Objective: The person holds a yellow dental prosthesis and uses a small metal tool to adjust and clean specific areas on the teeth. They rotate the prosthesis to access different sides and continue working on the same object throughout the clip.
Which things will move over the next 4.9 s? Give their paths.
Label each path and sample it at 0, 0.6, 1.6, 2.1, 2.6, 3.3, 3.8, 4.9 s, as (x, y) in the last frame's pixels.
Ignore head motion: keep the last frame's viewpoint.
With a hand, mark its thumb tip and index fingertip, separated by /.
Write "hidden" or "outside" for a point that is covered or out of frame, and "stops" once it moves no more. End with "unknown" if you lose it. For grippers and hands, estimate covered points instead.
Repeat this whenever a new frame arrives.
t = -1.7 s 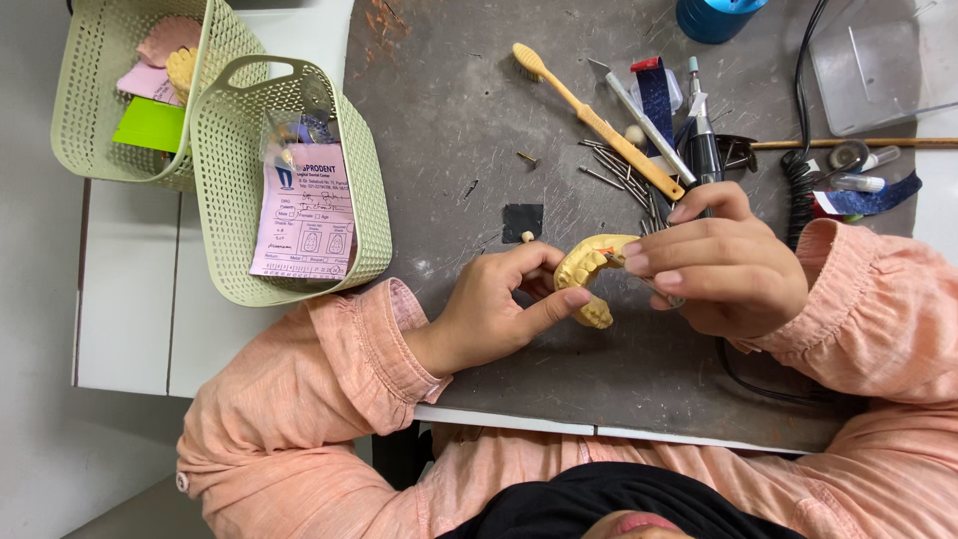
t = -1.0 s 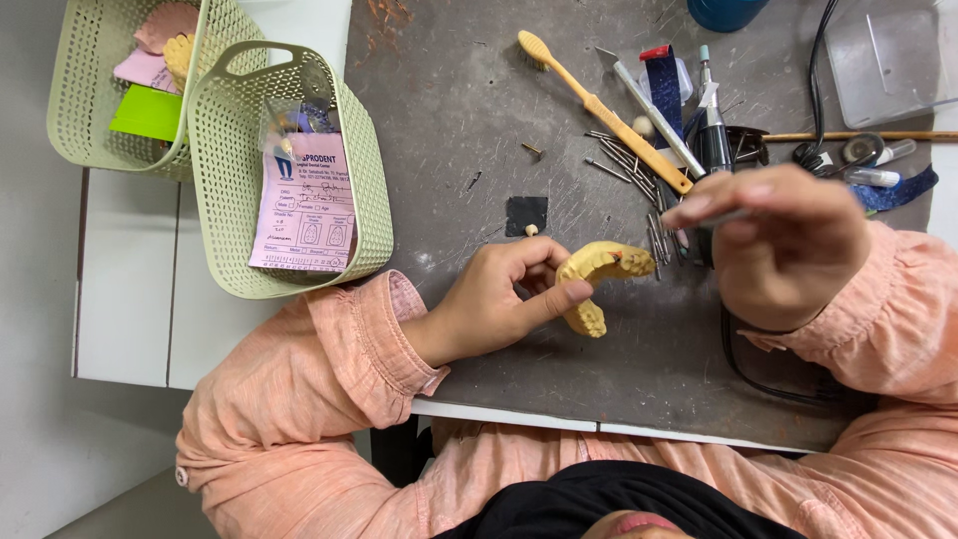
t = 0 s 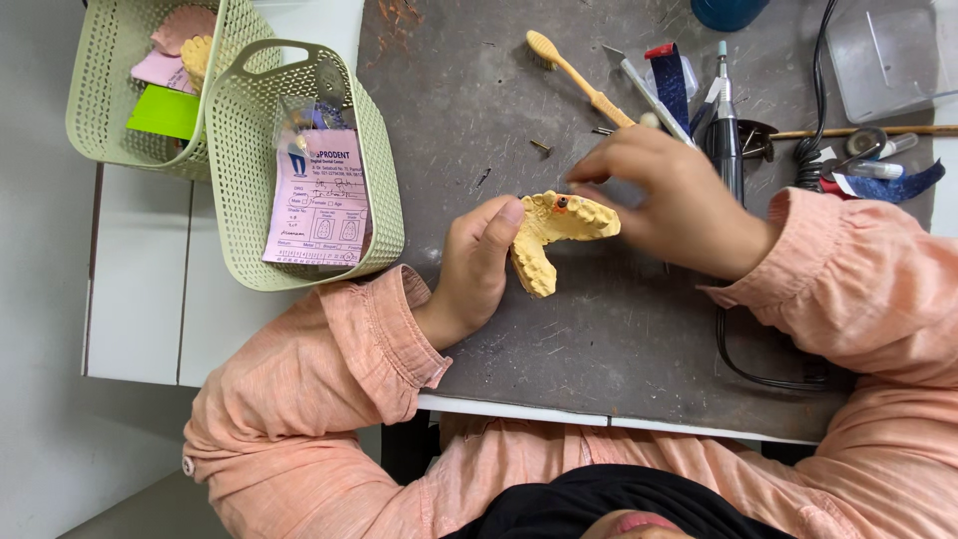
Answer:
yellow dental arch model: (554, 228) (572, 229) (579, 231) (568, 219) (567, 217) (566, 218) (566, 219) (591, 314)
small ivory tooth crown: (571, 207) (603, 181) (589, 202) hidden hidden hidden hidden (592, 338)
left hand: (514, 208)/(522, 246) (548, 212)/(558, 240) (555, 212)/(557, 251) (526, 193)/(555, 232) (526, 193)/(555, 235) (523, 194)/(554, 235) (525, 196)/(554, 235) (593, 337)/(572, 268)
right hand: (578, 202)/(571, 177) (622, 177)/(605, 170) (611, 182)/(596, 193) (587, 232)/(579, 180) (589, 233)/(579, 180) (587, 233)/(578, 184) (586, 231)/(575, 186) (617, 294)/(627, 337)

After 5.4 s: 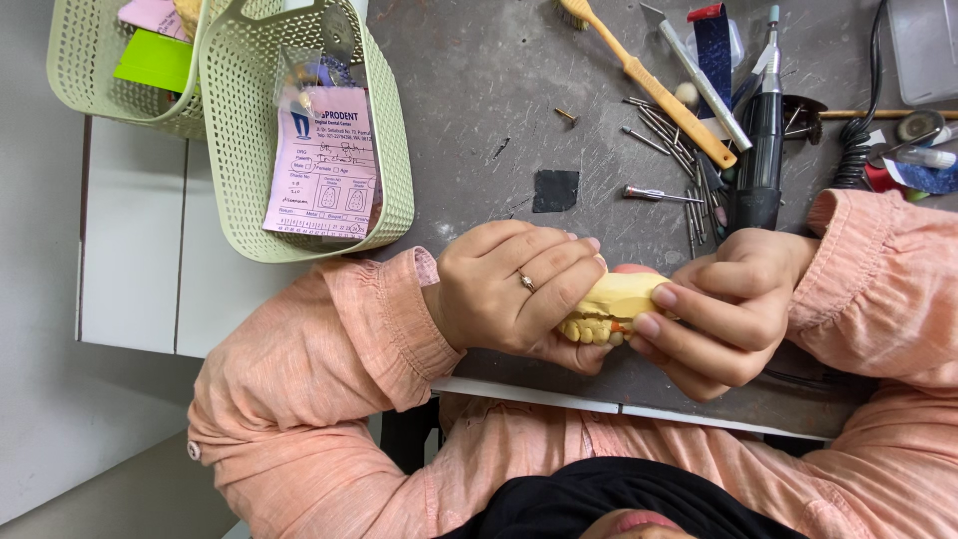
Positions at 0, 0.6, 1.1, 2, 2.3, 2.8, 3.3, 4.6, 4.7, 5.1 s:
yellow dental arch model: (614, 304) (612, 306) (602, 274) (555, 162) (574, 141) (708, 168) (739, 180) (718, 215) (728, 206) (771, 250)
small ivory tooth crown: (617, 337) (615, 338) hidden hidden hidden hidden hidden hidden hidden (790, 233)
left hand: (626, 342)/(595, 255) (624, 342)/(593, 260) (612, 294)/(615, 236) (604, 173)/(598, 175) (595, 160)/(588, 166) (744, 113)/(739, 147) (747, 138)/(753, 154) (734, 235)/(729, 180) (745, 224)/(750, 172) (779, 279)/(817, 213)
right hand: (641, 271)/(644, 333) (642, 279)/(647, 332) (644, 305)/(653, 306) outside (904, 476)/(916, 470) (838, 462)/(842, 458) outside (754, 234)/(781, 162) (755, 233)/(783, 170) (782, 267)/(840, 211)

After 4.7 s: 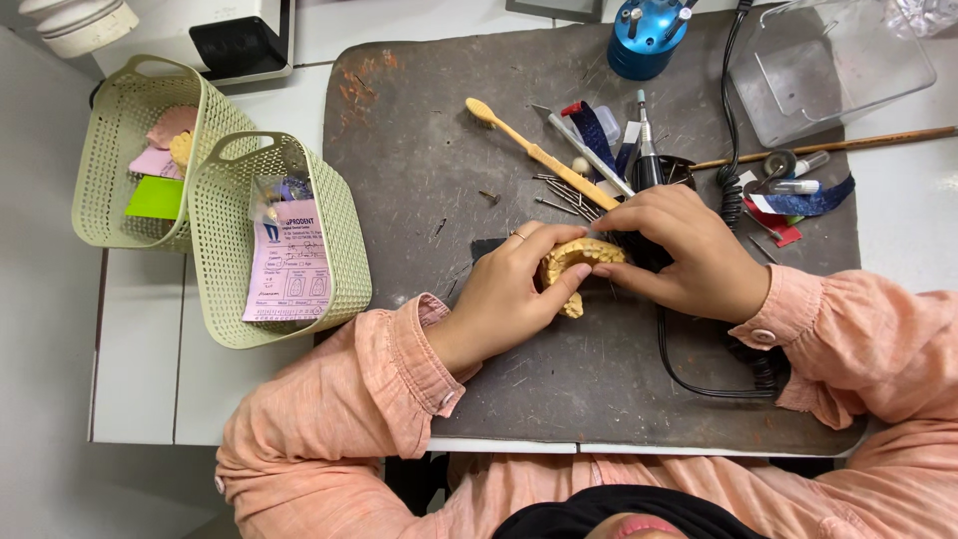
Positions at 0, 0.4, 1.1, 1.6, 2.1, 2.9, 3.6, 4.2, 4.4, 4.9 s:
yellow dental arch model: (573, 260) (593, 288) (600, 293) (603, 287) (594, 277) (556, 288) (553, 291) (547, 290) (545, 291) (554, 289)
small ivory tooth crown: hidden (602, 274) (604, 290) hidden hidden hidden (553, 259) stops
dark blue articulating paper strip: (593, 136) (593, 136) (593, 136) (593, 136) (593, 136) (593, 136) (593, 136) (593, 136) (624, 89) (568, 189)
left hand: (584, 272)/(581, 233) (598, 309)/(602, 258) (602, 305)/(612, 267) (583, 303)/(596, 267) (579, 275)/(581, 247) (556, 267)/(551, 246) (556, 269)/(549, 251) stops
right hand: (604, 276)/(600, 228) (620, 299)/(630, 252) (618, 311)/(633, 266) (612, 310)/(629, 270) (606, 288)/(622, 256) (591, 286)/(587, 259) (680, 147)/(677, 130) (631, 122)/(632, 116) (683, 101)/(678, 77) (615, 214)/(595, 195)

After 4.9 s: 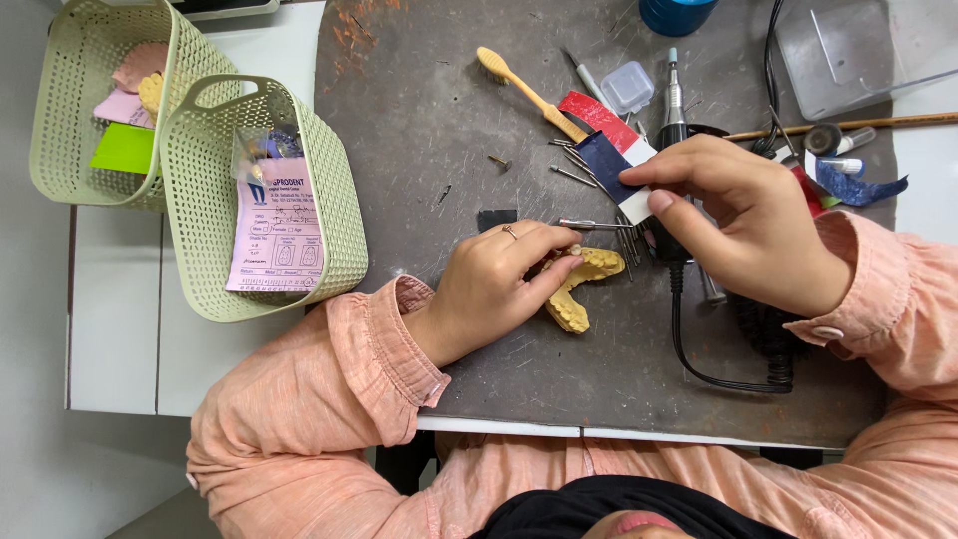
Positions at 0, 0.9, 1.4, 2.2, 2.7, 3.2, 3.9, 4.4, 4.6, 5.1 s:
yellow dental arch model: (578, 280) (571, 280) (569, 280) (567, 279) (558, 288) (558, 287) (558, 289) (559, 290) (559, 291) (570, 285)
dark blue articulating paper strip: (611, 169) (648, 93) stops
red and blue articulating paper strip: (602, 123) (602, 105) (604, 115) (568, 210) (572, 229) (576, 222) (575, 227) (577, 228) (575, 231) (564, 218)
right hand: (657, 200)/(636, 177) (641, 168)/(628, 141) (657, 166)/(634, 137) (640, 254)/(607, 226) (610, 295)/(595, 264) (605, 294)/(597, 263) (601, 298)/(595, 265) (599, 305)/(588, 268) (596, 311)/(579, 273) (602, 282)/(581, 245)

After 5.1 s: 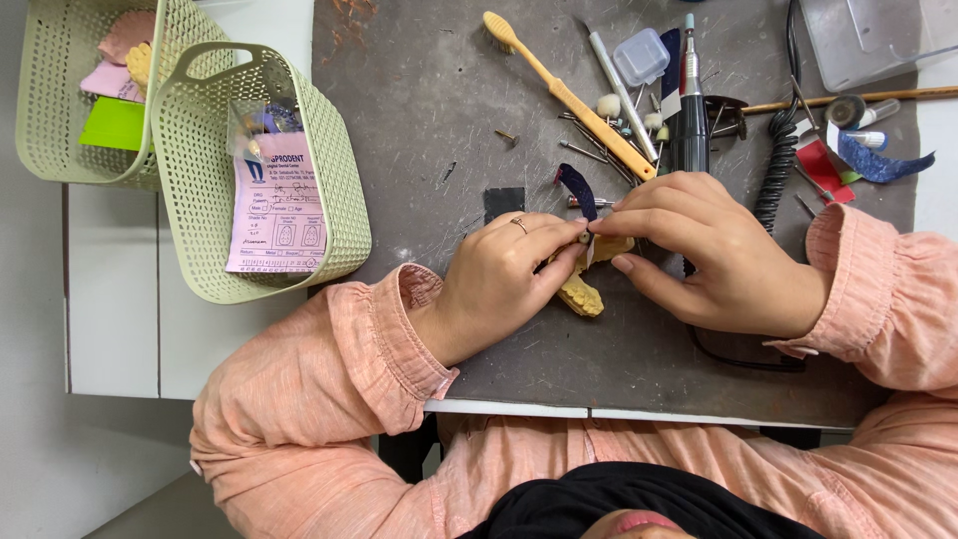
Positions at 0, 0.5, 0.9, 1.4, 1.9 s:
yellow dental arch model: (587, 269) (592, 272) (605, 270) stops
red and blue articulating paper strip: (582, 198) (601, 181) (613, 178) (639, 168) (631, 179)
left hand: (575, 253)/(582, 222) (580, 246)/(586, 224) (582, 244)/(581, 227) (583, 245)/(580, 226) (579, 242)/(586, 184)
right hand: (622, 266)/(600, 227) (629, 272)/(611, 247) (628, 275)/(613, 241) (643, 279)/(627, 249) (639, 284)/(631, 258)

